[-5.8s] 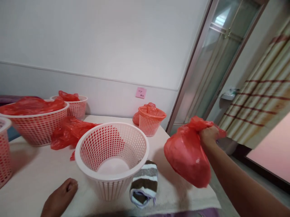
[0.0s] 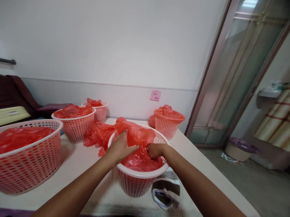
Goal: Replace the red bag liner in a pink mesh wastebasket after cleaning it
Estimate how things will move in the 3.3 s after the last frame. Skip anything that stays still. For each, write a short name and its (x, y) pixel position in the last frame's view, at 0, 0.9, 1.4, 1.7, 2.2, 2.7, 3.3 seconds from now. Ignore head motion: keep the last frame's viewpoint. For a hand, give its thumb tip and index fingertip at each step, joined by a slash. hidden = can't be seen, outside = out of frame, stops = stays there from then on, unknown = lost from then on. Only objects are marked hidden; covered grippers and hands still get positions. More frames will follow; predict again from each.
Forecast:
filled red plastic bag: (138, 151) (140, 153) (141, 154) (141, 156) (142, 155) stops
left hand: (136, 145)/(127, 131) (128, 163)/(133, 164) (129, 166)/(131, 166) (128, 162)/(130, 164) (129, 156)/(131, 156) (129, 152)/(130, 155) (129, 149)/(130, 151)

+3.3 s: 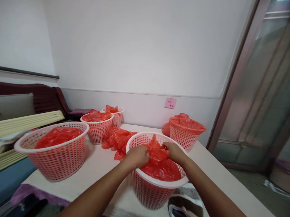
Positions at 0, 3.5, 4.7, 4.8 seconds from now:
pink mesh wastebasket: (155, 174) (137, 109) (131, 120) (131, 120)
empty red bag liner: (117, 140) (128, 149) stops
filled red plastic bag: (159, 162) (140, 104) (132, 114) (132, 114)
left hand: (146, 156)/(147, 158) (125, 162)/(127, 163) (128, 160)/(130, 161) (128, 160)/(129, 160)
right hand: (166, 154)/(164, 152) (147, 113)/(150, 113) (134, 134)/(133, 134) (136, 132)/(135, 132)

